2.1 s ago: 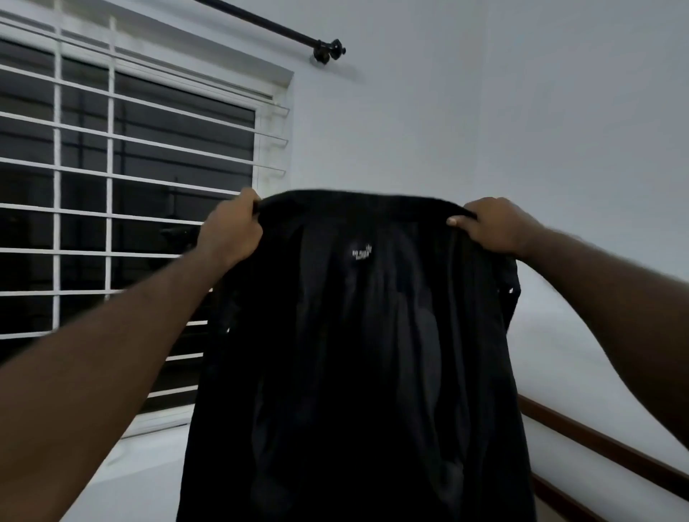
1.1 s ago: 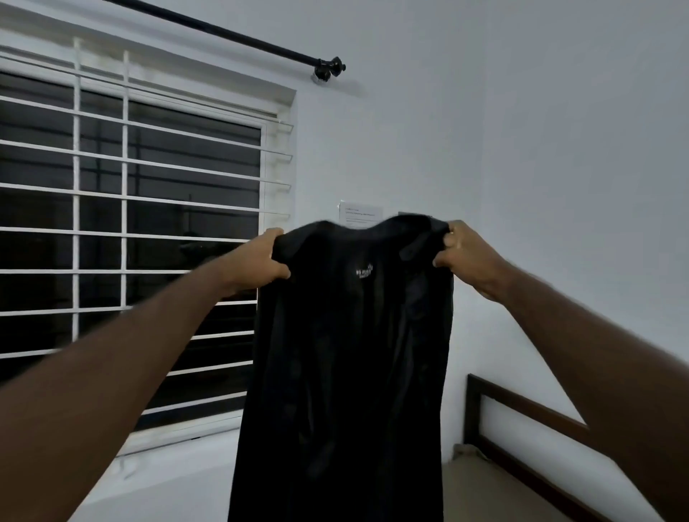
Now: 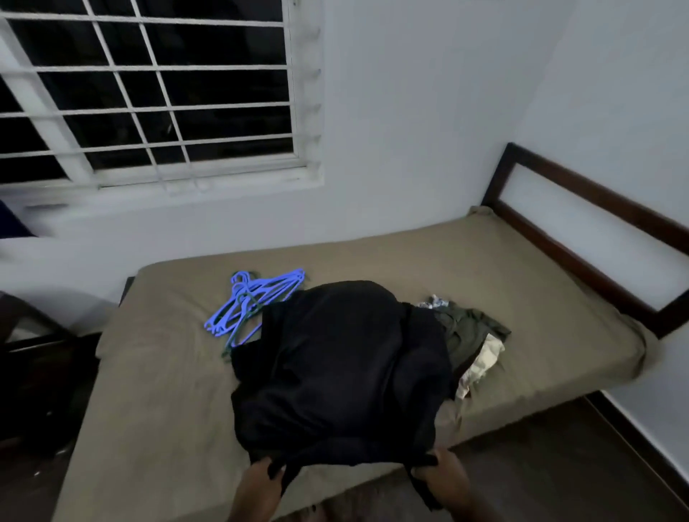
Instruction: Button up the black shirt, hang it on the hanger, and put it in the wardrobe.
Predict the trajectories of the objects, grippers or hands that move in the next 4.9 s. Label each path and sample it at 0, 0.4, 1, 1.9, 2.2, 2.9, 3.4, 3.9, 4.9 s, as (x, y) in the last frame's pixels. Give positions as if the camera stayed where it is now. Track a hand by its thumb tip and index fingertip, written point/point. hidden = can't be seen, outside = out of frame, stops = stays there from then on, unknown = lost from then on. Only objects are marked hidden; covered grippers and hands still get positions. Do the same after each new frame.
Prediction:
black shirt: (339, 377) (344, 411) (257, 482) (318, 334) (321, 354) (327, 382) (326, 401) (326, 403) (334, 384)
green plastic hanger: (245, 332) (245, 332) (245, 332) (245, 332) (245, 332) (245, 332) (245, 332) (262, 301) (364, 304)
left hand: (282, 466)/(277, 464) (257, 424)/(261, 417) (90, 298)/(45, 277) (289, 222)/(271, 218) (298, 303)/(283, 301) (280, 377)/(287, 369) (256, 331)/(258, 331) (256, 327)/(255, 329) (302, 341)/(291, 340)
right hand: (415, 480)/(417, 468) (415, 429)/(416, 425) (462, 354)/(502, 330) (365, 222)/(381, 219) (337, 291)/(358, 289) (306, 377)/(319, 352) (317, 379)/(323, 364) (308, 385)/(321, 364) (355, 321)/(352, 320)

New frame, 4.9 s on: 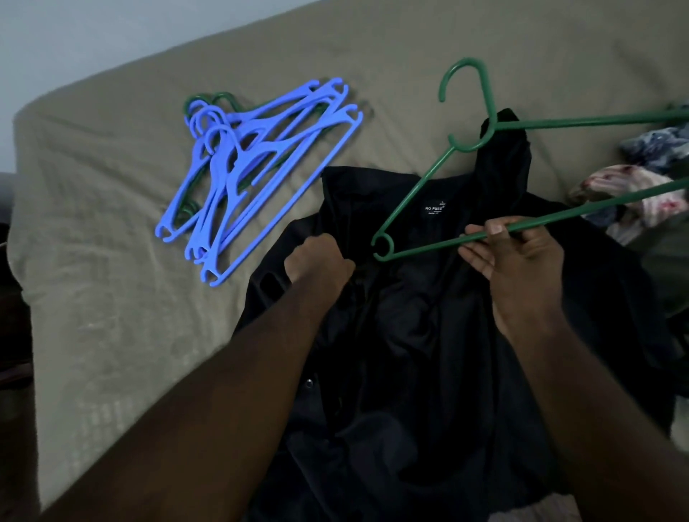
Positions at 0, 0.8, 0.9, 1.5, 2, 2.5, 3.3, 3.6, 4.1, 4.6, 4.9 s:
black shirt: (431, 355) (416, 368) (412, 367) (423, 359) (423, 355) (426, 359) (409, 373) (415, 373) (411, 371) (420, 367) (420, 369)
green plastic hanger: (517, 167) (423, 248) (424, 244) (417, 233) (416, 233) (409, 245) (427, 245) stops
left hand: (352, 258)/(328, 257) (408, 289)/(405, 271) (419, 288)/(418, 268) (399, 268)/(398, 273) (396, 272)/(395, 274) (397, 283)/(396, 282) (371, 398)/(375, 384) (388, 307)/(407, 281) (402, 282)/(404, 277) (385, 269)/(385, 264) (373, 256)/(368, 252)
right hand: (494, 224)/(489, 225) (403, 290)/(399, 304) (412, 297)/(412, 304) (556, 271)/(549, 266) (523, 275)/(533, 278) (512, 383)/(534, 374) (397, 306)/(436, 278) (436, 292)/(435, 289) (428, 315)/(437, 291) (465, 303)/(469, 310) (461, 291)/(459, 298)

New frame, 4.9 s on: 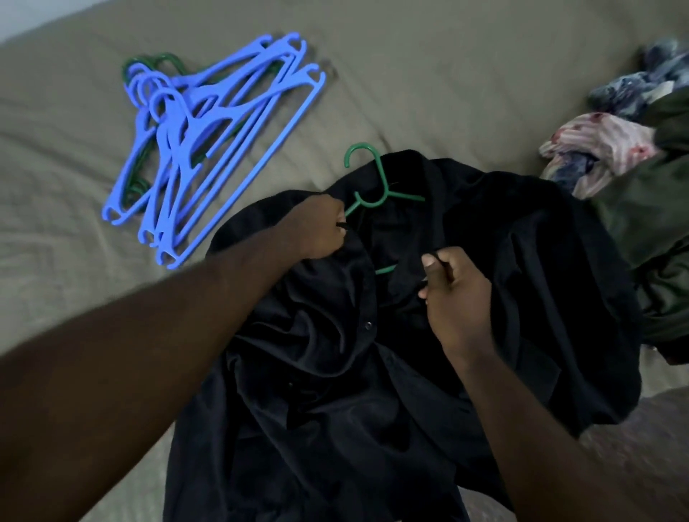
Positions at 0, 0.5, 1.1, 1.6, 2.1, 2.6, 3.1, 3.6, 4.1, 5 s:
left hand: (340, 227)/(335, 223) (378, 249)/(379, 247) (381, 265)/(382, 262) (379, 261)/(385, 253) (396, 258)/(388, 259) (382, 257)/(383, 251) (368, 245)/(361, 231) (346, 348)/(355, 334) (382, 295)/(378, 285) (375, 309)/(379, 304)
right hand: (430, 257)/(429, 264) (425, 259)/(427, 260) (388, 271)/(393, 283) (393, 277)/(387, 276) (392, 262)/(396, 271) (393, 263)/(388, 266) (410, 262)/(406, 265) (385, 280)/(405, 273) (415, 288)/(410, 284) (382, 303)/(386, 308)

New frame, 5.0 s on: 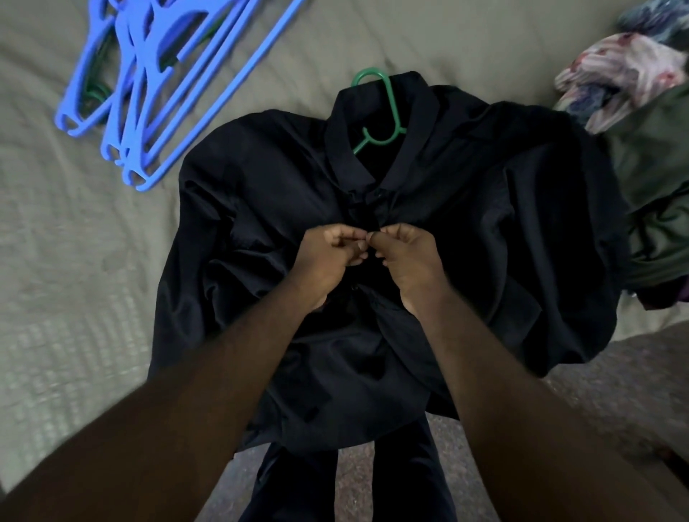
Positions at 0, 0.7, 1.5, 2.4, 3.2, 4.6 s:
left hand: (362, 246)/(368, 240) (355, 240)/(359, 236) (371, 223)/(367, 220) (345, 294)/(341, 279) (366, 291)/(369, 294) (358, 283)/(359, 282)
right hand: (370, 239)/(374, 243) (374, 236)/(367, 245) (379, 228)/(378, 231) (391, 319)/(403, 304) (380, 305)/(388, 315) (366, 284)/(365, 289)

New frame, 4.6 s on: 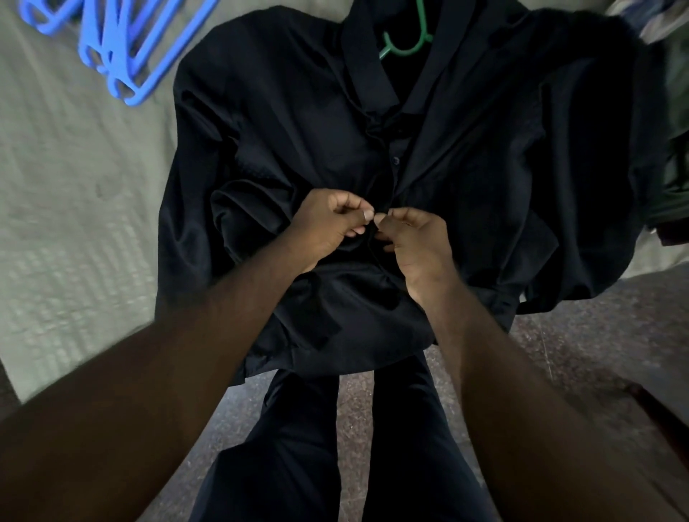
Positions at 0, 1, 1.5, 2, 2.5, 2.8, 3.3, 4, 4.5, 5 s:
black shirt: (393, 188) (396, 194) (400, 191) (402, 191) (403, 192) (403, 198) (384, 269) outside hidden outside
left hand: (370, 214)/(371, 214) (387, 171)/(384, 170) (359, 246)/(350, 236) (349, 211)/(349, 210) (333, 242)/(336, 236) (358, 211)/(345, 206) (105, 192)/(116, 178) unknown
right hand: (379, 215)/(378, 220) (410, 178)/(403, 181) (403, 236)/(412, 244) (404, 249)/(399, 246) (432, 231)/(429, 238) (450, 227)/(448, 224) (544, 303)/(593, 322) unknown

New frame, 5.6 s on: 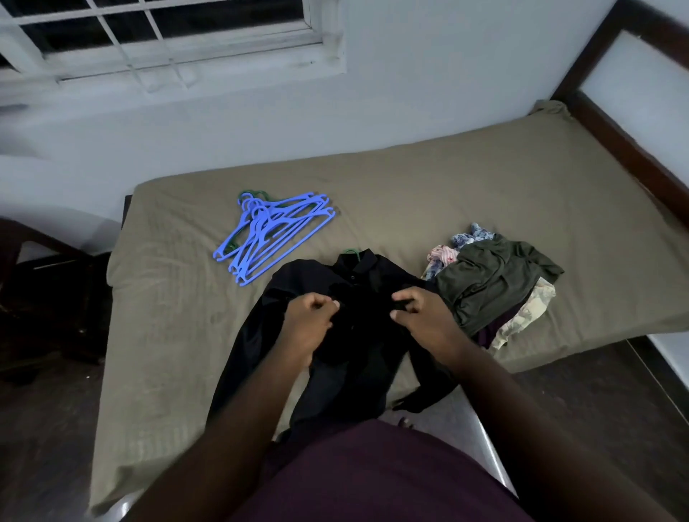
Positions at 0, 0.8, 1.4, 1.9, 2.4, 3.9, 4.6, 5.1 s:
black shirt: (344, 334) (356, 347) (343, 327) (343, 334) (336, 333) (322, 337) stops
left hand: (335, 304)/(335, 306) (252, 308)/(255, 309) (344, 384)/(353, 377) (345, 378)/(347, 370) (344, 376)/(345, 374) (329, 349)/(334, 348) (332, 350)/(336, 356) (339, 333)/(342, 333)
right hand: (391, 315)/(393, 302) (460, 337)/(471, 351) (351, 371)/(350, 358) (355, 386)/(353, 380) (352, 375)/(357, 377) (335, 351)/(337, 364) (337, 360)/(339, 365) (332, 357)/(339, 361)

